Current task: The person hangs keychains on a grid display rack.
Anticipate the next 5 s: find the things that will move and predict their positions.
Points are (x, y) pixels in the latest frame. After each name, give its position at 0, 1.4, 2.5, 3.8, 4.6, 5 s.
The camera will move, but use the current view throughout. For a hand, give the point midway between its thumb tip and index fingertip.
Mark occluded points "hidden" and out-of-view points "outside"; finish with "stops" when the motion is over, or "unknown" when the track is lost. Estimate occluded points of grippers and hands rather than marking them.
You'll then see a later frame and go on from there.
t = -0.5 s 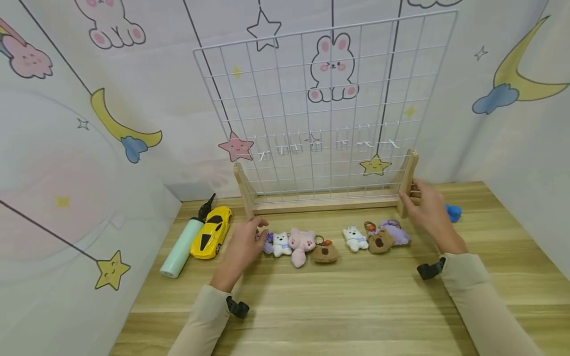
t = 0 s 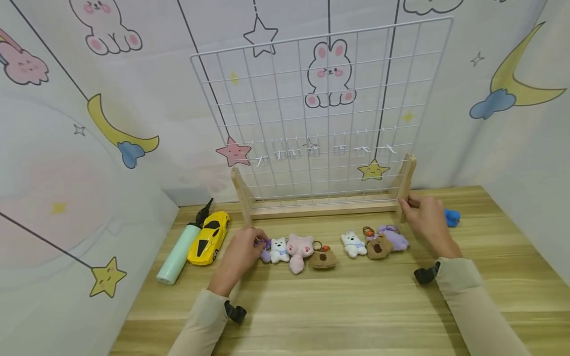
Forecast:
purple plush keychain: (265, 251) (264, 218) (260, 194) (261, 178) stops
left hand: (263, 241) (255, 205) (253, 174) (258, 196) (281, 237) (283, 240)

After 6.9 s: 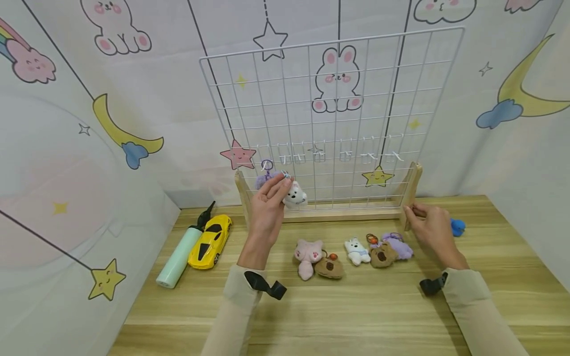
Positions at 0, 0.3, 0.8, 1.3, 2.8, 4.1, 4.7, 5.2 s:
white bear keychain: (296, 195) (294, 194) (293, 192) (291, 184) (285, 182) stops
pink plush keychain: (308, 256) (308, 256) (308, 256) (308, 256) (308, 240) (315, 191) (314, 185) (301, 177)
left hand: (282, 179) (282, 175) (283, 172) (290, 190) (314, 227) (297, 171) stops

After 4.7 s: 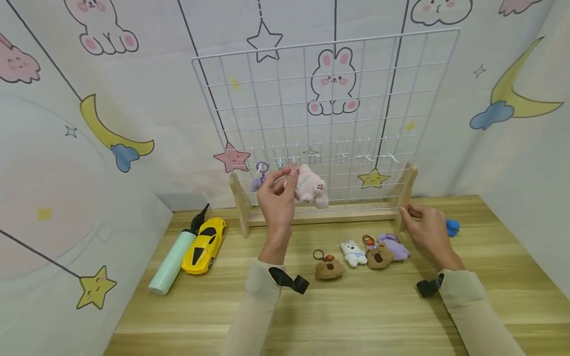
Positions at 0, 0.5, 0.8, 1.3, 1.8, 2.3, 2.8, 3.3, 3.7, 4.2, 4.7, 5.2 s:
pink plush keychain: (310, 187) (297, 178) stops
brown capybara keychain: (330, 270) (330, 270) (330, 270) (330, 270) (330, 270) (330, 269) (328, 264) (319, 249) (324, 246) (331, 231) (333, 206) (331, 188)
left hand: (290, 169) (290, 174) (286, 181) (318, 245) (318, 254) (316, 259) (317, 247) (313, 235) (312, 224) (318, 207) (324, 179) (317, 158)

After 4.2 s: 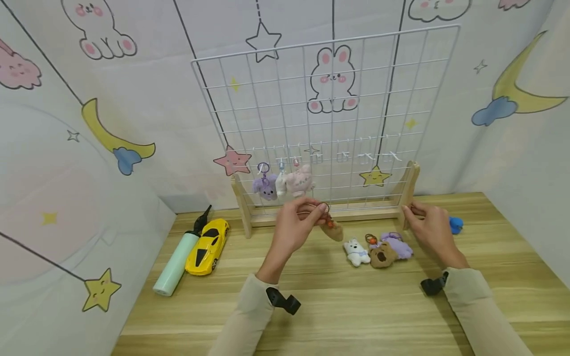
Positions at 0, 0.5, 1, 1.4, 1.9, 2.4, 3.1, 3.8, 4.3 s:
brown capybara keychain: (333, 230) (335, 205) (332, 187) (327, 183) (322, 183) stops
left hand: (320, 206) (325, 178) (317, 157) (315, 156) (311, 158) (333, 210) (353, 246) (350, 246) (353, 242)

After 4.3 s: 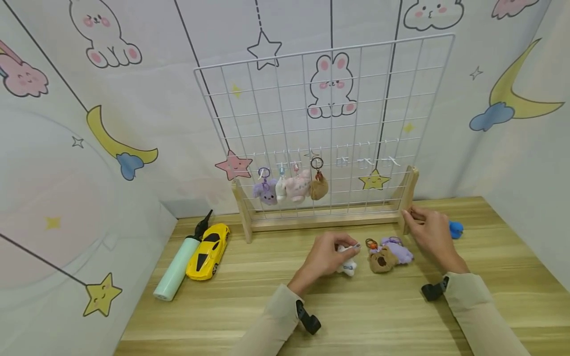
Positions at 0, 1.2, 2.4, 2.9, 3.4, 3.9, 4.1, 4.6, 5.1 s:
white bear keychain: (348, 263) (353, 198) (336, 248) (340, 250) (343, 254) (334, 244) (334, 236) (342, 216) (351, 192)
left hand: (353, 245) (338, 178) (344, 186) (343, 249) (339, 250) (342, 246) (344, 234) (332, 197) (334, 171)

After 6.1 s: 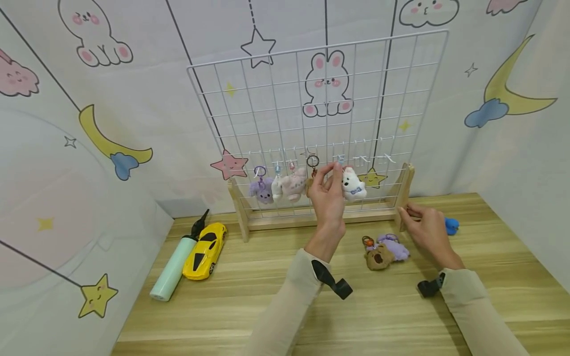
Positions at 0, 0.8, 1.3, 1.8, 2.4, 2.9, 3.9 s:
white bear keychain: (353, 185) (338, 176) stops
brown capybara keychain: (379, 258) (379, 258) (379, 258) (382, 261) (383, 260) (382, 260) (370, 222)
left hand: (333, 164) (344, 197) (359, 235) (359, 248) (359, 245) (358, 242) (359, 197)

